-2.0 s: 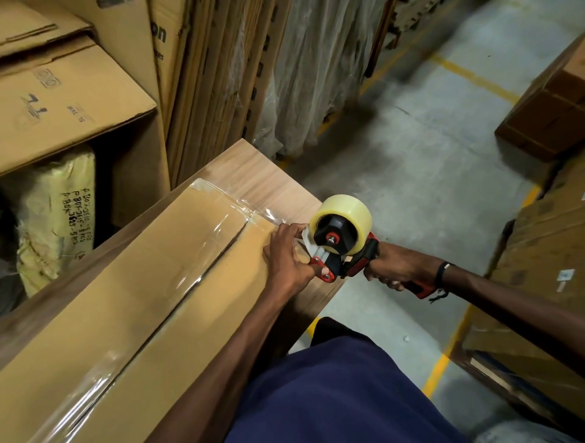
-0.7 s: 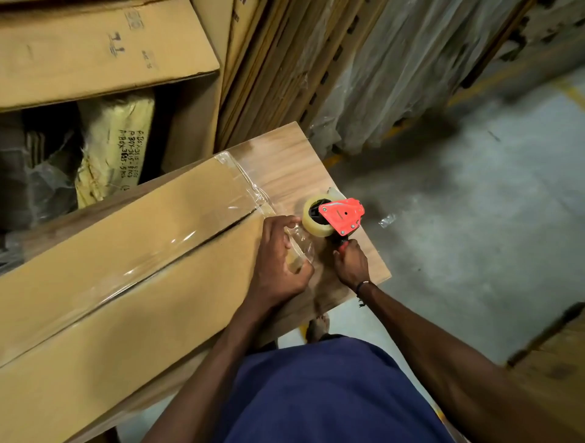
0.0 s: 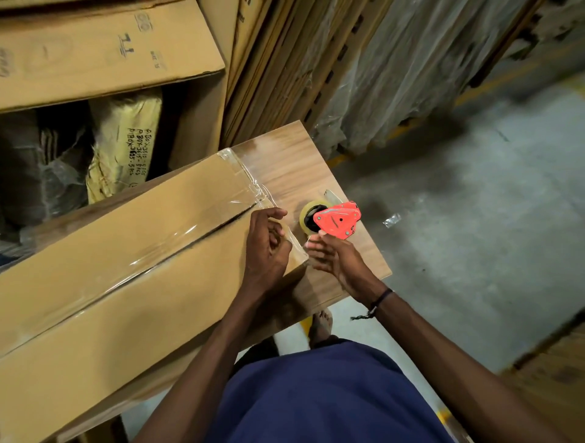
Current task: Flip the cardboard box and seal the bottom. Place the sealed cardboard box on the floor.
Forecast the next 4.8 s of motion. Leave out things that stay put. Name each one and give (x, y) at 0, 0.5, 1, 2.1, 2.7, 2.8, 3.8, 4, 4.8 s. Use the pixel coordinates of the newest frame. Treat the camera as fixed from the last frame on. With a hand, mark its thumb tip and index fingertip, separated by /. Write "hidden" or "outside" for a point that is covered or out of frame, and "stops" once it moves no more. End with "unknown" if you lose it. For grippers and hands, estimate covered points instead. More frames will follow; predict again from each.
plain taped cardboard box: (128, 288) (129, 287) (131, 282) (126, 273) (140, 240) (146, 241) (144, 234) (141, 237) (141, 243)
left hand: (283, 243)/(287, 217) (281, 242)/(288, 218) (276, 239)/(286, 218) (275, 276)/(255, 248) (139, 310)/(122, 288) (125, 301)/(112, 281) (158, 319)/(153, 297) (161, 321)/(146, 301) (114, 340)/(104, 314)
right hand: (320, 237)/(309, 241) (313, 252)/(309, 250) (326, 241)/(323, 237) (236, 171)/(227, 155) (238, 232)/(257, 213) (234, 248)/(260, 227) (205, 301)/(195, 281) (197, 308)/(184, 283) (250, 285)/(229, 267)

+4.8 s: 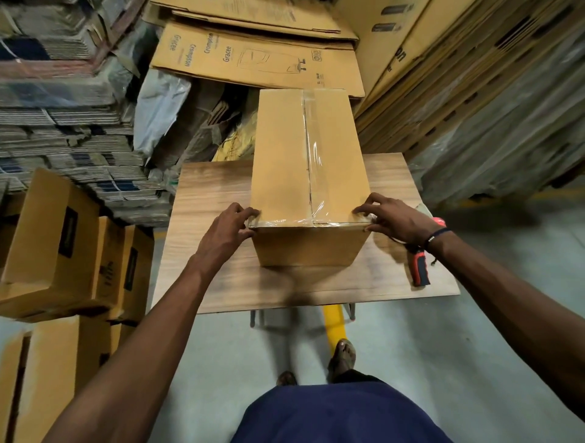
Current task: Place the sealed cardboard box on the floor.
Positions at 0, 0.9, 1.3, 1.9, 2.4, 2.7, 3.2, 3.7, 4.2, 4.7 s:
plain taped cardboard box: (309, 172) (310, 174) (309, 174) (310, 171) (309, 170) (309, 169) (309, 170) (285, 185) (266, 198) (270, 200)
left hand: (254, 235)/(257, 214) (237, 241)/(255, 218) (252, 231)/(254, 221) (311, 210)/(250, 210) (277, 208)/(255, 217) (285, 217)/(253, 214) (288, 221)/(253, 214) (267, 247)/(252, 250) (268, 207)/(262, 217) (257, 207)/(246, 190)
right hand: (369, 230)/(356, 213) (381, 236)/(363, 213) (375, 230)/(362, 211) (319, 208)/(373, 198) (337, 208)/(365, 207) (331, 218)/(371, 202) (335, 218)/(369, 202) (344, 219)/(360, 193) (285, 199)/(282, 173) (306, 217)/(307, 194)

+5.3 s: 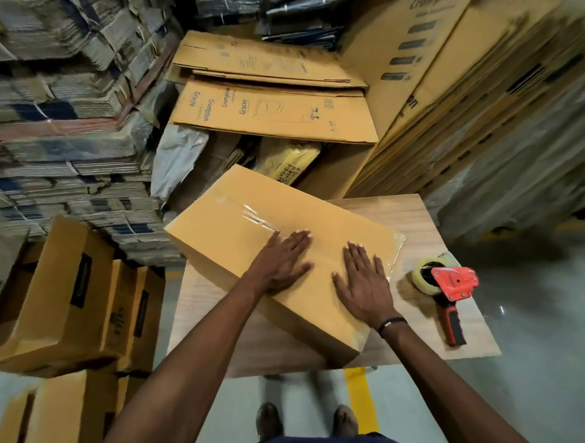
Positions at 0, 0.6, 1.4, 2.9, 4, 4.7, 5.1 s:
plain taped cardboard box: (288, 254) (283, 250) (282, 242) (304, 245) (317, 233) stops
red tape dispenser with tape roll: (446, 287) (446, 287) (446, 287) (446, 287) (451, 284) (453, 260) (474, 222)
left hand: (310, 260)/(308, 234) (216, 223)/(203, 207) (217, 269)/(187, 267) (261, 298)/(246, 274) (441, 257)/(440, 255) (415, 269)/(425, 272) (421, 243)/(425, 255)
right hand: (337, 272)/(348, 247) (328, 284)/(369, 273) (311, 263)/(344, 246) (360, 297)/(372, 279) (454, 313)/(462, 311) (457, 270)/(455, 279) (487, 251)/(496, 257)

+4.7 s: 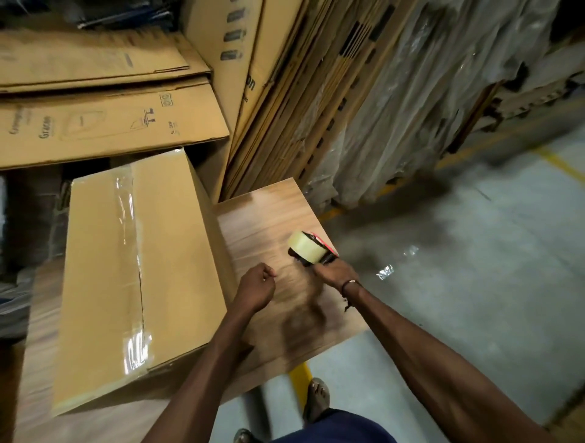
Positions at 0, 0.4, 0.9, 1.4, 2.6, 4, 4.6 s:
red tape dispenser with tape roll: (313, 250) (296, 220) (216, 239) (102, 337) (130, 351) (174, 340) (208, 318)
left hand: (266, 280)/(276, 279) (260, 253)/(269, 263) (190, 295)/(207, 283) (82, 404)/(72, 402) (37, 411)/(33, 419) (73, 387)/(55, 405) (151, 353)/(87, 360)
right hand: (310, 264)/(318, 269) (307, 252)/(317, 255) (245, 277)/(251, 279) (108, 358)/(126, 375) (131, 378)/(171, 379) (179, 371)/(215, 353) (220, 344)/(247, 331)

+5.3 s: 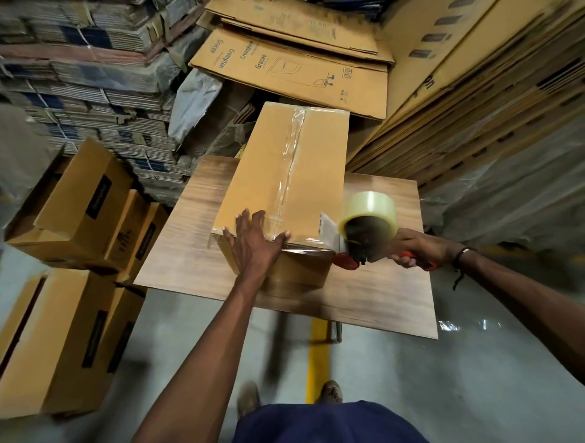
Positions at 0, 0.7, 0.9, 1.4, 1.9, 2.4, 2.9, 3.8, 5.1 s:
red tape dispenser with tape roll: (364, 234) (372, 238) (368, 237) (370, 231) (383, 234) (380, 240) (367, 234) (379, 255) (390, 267)
left hand: (288, 231)/(261, 213) (289, 232)/(267, 216) (303, 231)/(298, 224) (338, 225)/(330, 234) (340, 221)/(333, 237) (338, 224)/(334, 240) (357, 216)/(331, 232) (363, 230)/(352, 239) (344, 224)/(344, 229)
right hand: (379, 248)/(390, 259) (385, 267)/(386, 264) (383, 265)/(386, 265) (385, 258)/(390, 258) (395, 264)/(398, 265) (394, 271)/(402, 273) (388, 262)/(393, 263) (392, 278)/(403, 278) (365, 243)/(368, 242)

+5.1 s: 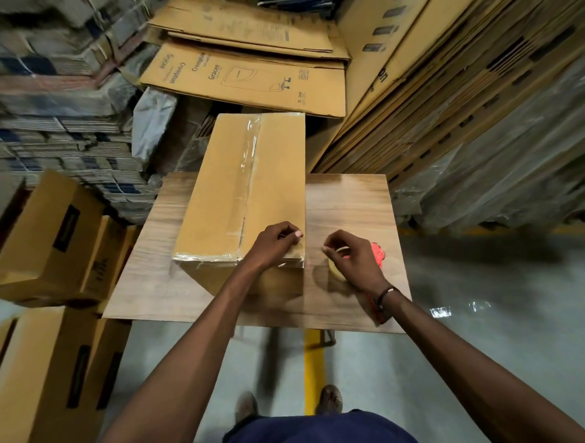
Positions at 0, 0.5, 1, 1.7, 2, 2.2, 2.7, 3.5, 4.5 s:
plain taped cardboard box: (249, 196) (242, 197) (236, 200) (235, 199) (232, 201) (234, 200) (233, 201) (233, 201) (237, 198)
left hand: (301, 232)/(303, 237) (258, 256)/(262, 249) (243, 263)/(257, 248) (209, 265)/(218, 245) (186, 261)/(190, 239) (182, 262)/(189, 239) (162, 275)/(184, 244) (171, 263)/(180, 254) (216, 246)/(183, 248)
right hand: (325, 249)/(328, 248) (276, 256)/(274, 252) (269, 258)/(273, 248) (266, 263)/(269, 242) (291, 263)/(287, 242) (295, 262)/(288, 244) (302, 269)/(287, 245) (299, 259)/(283, 244) (263, 248)/(304, 241)

